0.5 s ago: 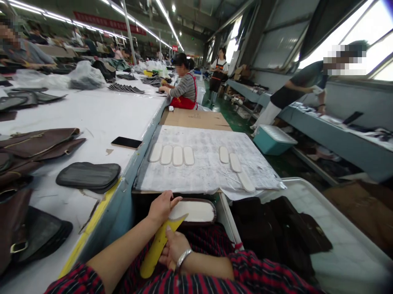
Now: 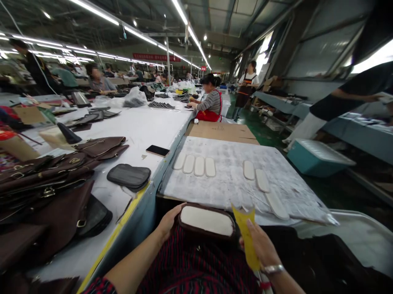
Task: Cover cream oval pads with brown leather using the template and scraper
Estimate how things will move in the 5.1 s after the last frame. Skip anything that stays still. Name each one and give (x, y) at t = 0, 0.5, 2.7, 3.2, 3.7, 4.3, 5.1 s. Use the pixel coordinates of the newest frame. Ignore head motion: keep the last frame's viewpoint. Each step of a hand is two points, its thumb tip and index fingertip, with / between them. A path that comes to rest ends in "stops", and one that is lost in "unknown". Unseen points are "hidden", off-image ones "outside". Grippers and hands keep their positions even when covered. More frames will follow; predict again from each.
yellow plastic scraper: (247, 234) hidden (241, 196) stops
brown bag with cream oval pad: (207, 221) (209, 221) (201, 206) (206, 212) (206, 212) (206, 212) hidden
brown oval leather piece: (129, 175) (129, 175) (129, 175) (127, 173) (109, 166) (202, 233) (210, 220)
left hand: (184, 207)/(189, 203) (187, 207)/(190, 203) (195, 193)/(195, 187) (145, 178)/(141, 175) (107, 157)/(101, 157) (179, 205)/(183, 201) (184, 206)/(179, 216)

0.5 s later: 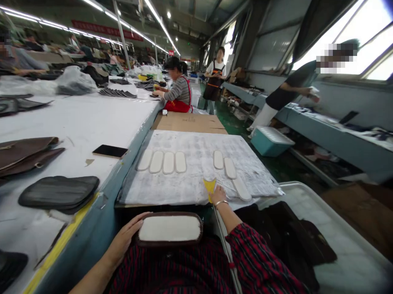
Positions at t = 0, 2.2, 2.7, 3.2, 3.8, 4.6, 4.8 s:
brown bag with cream oval pad: (170, 229) (159, 214) (164, 221) (164, 221) (164, 221) hidden hidden
brown oval leather piece: (59, 191) (59, 191) (54, 190) (7, 186) (158, 248) (174, 225) (174, 225)
left hand: (142, 219)/(149, 211) (153, 200)/(154, 191) (80, 193)/(75, 190) outside (118, 229)/(128, 218) (139, 219)/(132, 233) (138, 219)/(130, 233)

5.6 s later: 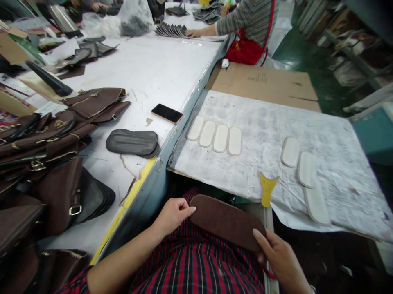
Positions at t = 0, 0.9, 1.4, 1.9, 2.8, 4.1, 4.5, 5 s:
brown oval leather piece: (227, 222) (231, 220) (233, 220) (244, 225) (252, 237) (243, 224) (250, 226) (245, 222)
left hand: (195, 207)/(187, 215) (197, 209)/(186, 216) (195, 209)/(184, 215) (210, 214)/(199, 205) (240, 247)/(248, 232) (242, 242)/(253, 225) (240, 240)/(256, 215) (239, 241)/(256, 219)
right hand: (253, 231)/(255, 242) (257, 231)/(262, 245) (262, 234)/(262, 248) (263, 233)/(265, 247) (265, 243)/(269, 258) (263, 236)/(263, 247) (263, 236)/(267, 248) (266, 233)/(265, 244)

